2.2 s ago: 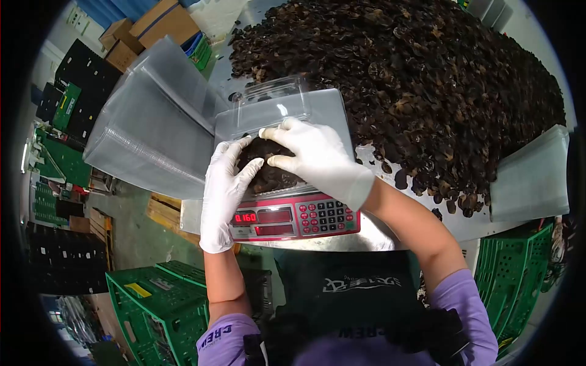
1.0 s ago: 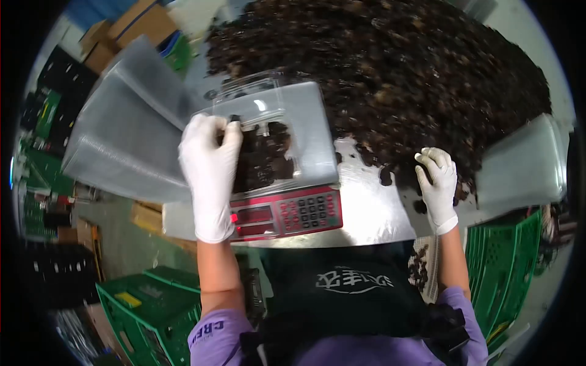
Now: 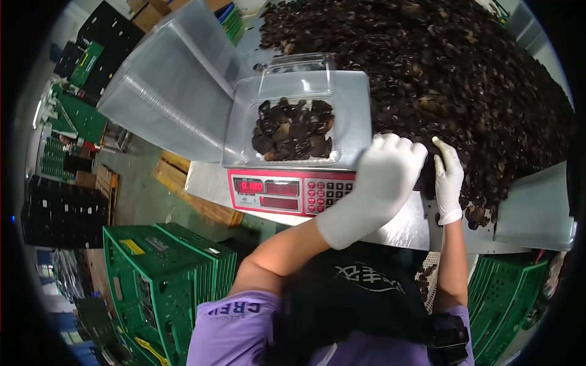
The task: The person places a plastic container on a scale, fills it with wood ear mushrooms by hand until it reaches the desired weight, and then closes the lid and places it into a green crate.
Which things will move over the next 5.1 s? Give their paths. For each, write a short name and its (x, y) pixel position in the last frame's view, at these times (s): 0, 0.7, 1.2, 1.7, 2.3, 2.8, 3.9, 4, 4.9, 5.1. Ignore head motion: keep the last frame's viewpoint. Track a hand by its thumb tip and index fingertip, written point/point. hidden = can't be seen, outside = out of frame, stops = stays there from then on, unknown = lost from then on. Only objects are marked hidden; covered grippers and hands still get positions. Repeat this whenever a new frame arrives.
clear plastic clamshell container: (293, 126) (293, 126) (290, 121) (292, 132) (145, 226) (146, 301) (182, 352) (187, 355) (182, 346) (186, 344)
left hand: (413, 163)/(413, 160) (243, 101)/(233, 81) (223, 60)/(249, 64) (249, 154)/(253, 143) (141, 275)/(132, 258) (140, 323)/(142, 319) outside outside (180, 365)/(182, 365) (185, 362)/(186, 365)
right hand: (438, 156)/(437, 140) (336, 144)/(341, 112) (348, 159)/(340, 143) (341, 163)/(341, 155) (264, 247)/(252, 207) (298, 215)/(289, 212) (292, 188)/(288, 185) (288, 192)/(284, 189) (286, 203)/(281, 202) (286, 207)/(280, 204)

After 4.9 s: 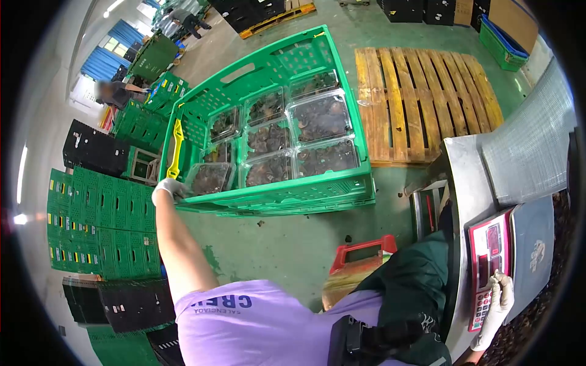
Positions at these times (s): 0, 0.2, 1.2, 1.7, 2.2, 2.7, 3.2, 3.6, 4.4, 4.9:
clear plastic clamshell container: hidden hidden hidden hidden hidden (569, 200) (531, 268) stops
left hand: (183, 189)/(183, 191) (191, 192)/(186, 195) (219, 159)/(216, 148) unknown
right hand: (495, 284)/(495, 279) (493, 286)/(494, 280) (487, 302)/(491, 295) (480, 337)/(486, 330) (468, 351)/(472, 349) (519, 288)/(529, 284) (506, 349)/(510, 345) unknown

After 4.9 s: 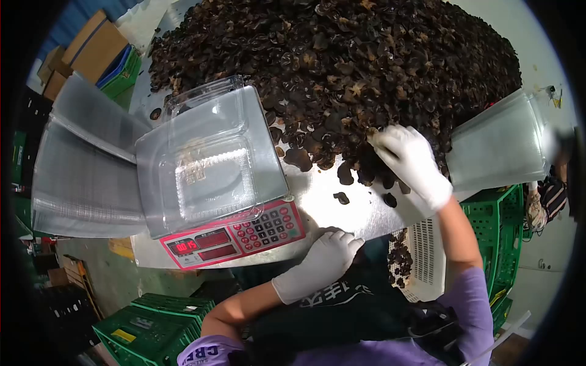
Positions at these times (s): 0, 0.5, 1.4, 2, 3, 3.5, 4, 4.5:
left hand: (349, 254)/(357, 242) (343, 255)/(352, 244) (349, 255)/(356, 244) (338, 251)/(347, 239) (359, 209)/(357, 198) (348, 196)/(344, 185) (346, 189)/(343, 180) (358, 177)/(349, 170)
right hand: (379, 151)/(378, 146) (351, 114)/(357, 115) (372, 90)/(376, 88) (323, 93)/(321, 87) (386, 202)/(389, 196) (386, 177)/(388, 169) (419, 180)/(419, 177) (408, 193)/(406, 184)

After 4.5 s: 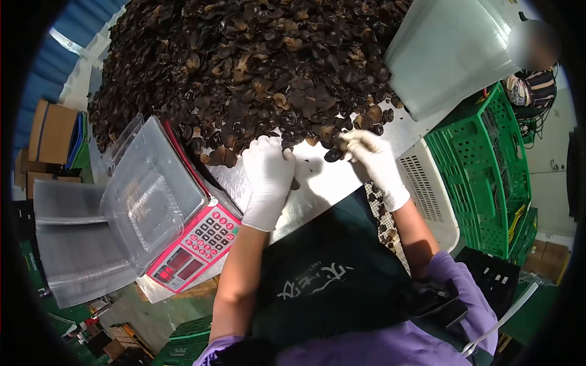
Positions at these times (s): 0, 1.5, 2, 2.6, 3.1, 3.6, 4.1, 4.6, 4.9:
left hand: (286, 150)/(274, 147) (291, 159)/(289, 139) (293, 164)/(298, 148) (298, 165)/(298, 152) (271, 191)/(254, 165) (296, 148)/(285, 145) (277, 177)/(272, 161) (275, 172)/(268, 159) (267, 190)/(256, 169)
right hand: (348, 146)/(341, 137) (366, 140)/(365, 131) (347, 141)/(353, 125) (338, 123)/(342, 117) (398, 150)/(403, 148) (337, 132)/(342, 125) (326, 137)/(334, 122) (291, 142)/(288, 134) (282, 138)/(287, 138)

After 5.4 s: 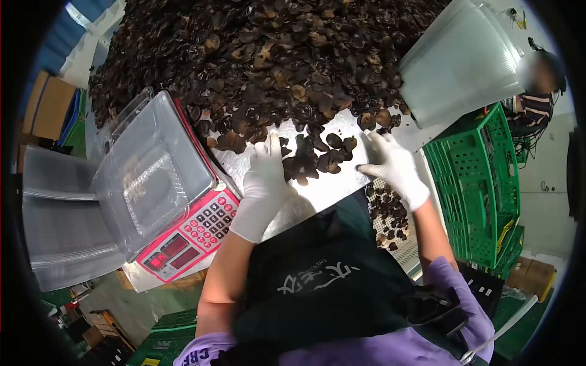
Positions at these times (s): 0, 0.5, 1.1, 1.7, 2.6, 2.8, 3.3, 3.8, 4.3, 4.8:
handful of wood ear mushrooms: (313, 159) (312, 149) (224, 166) (146, 194) (147, 200) stops
left hand: (293, 193)/(269, 133) (308, 176)/(300, 130) (226, 182)/(212, 146) (146, 227)/(120, 184) (270, 154)/(262, 133) (281, 183)/(276, 169) (250, 151)/(242, 130) (248, 149)/(246, 146) (295, 182)/(290, 156) (301, 171)/(293, 148)
right hand: (364, 168)/(371, 135) (319, 173)/(320, 122) (227, 173)/(218, 138) (175, 133)/(172, 105) (329, 140)/(329, 128) (305, 140)/(299, 111) (284, 142)/(280, 130) (389, 169)/(388, 160) (317, 137)/(323, 126) (303, 129)/(297, 119)

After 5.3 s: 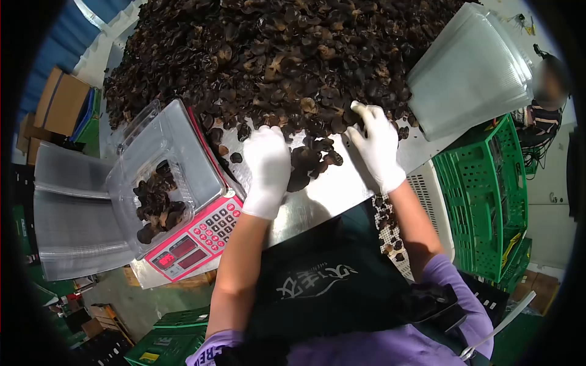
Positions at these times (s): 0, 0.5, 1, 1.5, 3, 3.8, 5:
handful of wood ear mushrooms: (309, 161) (309, 161) (303, 164) (313, 155) (315, 168) (306, 158) (157, 218)
left hand: (276, 143)/(271, 141) (283, 182)/(279, 159) (297, 199)/(264, 145) (311, 185)/(295, 133) (310, 187)/(295, 163) (295, 166)/(289, 155) (169, 237)/(154, 214)
right hand: (353, 129)/(352, 113) (391, 154)/(384, 141) (340, 171)/(344, 129) (318, 177)/(318, 134) (330, 180)/(330, 139) (345, 163)/(341, 149) (320, 143)/(323, 130)

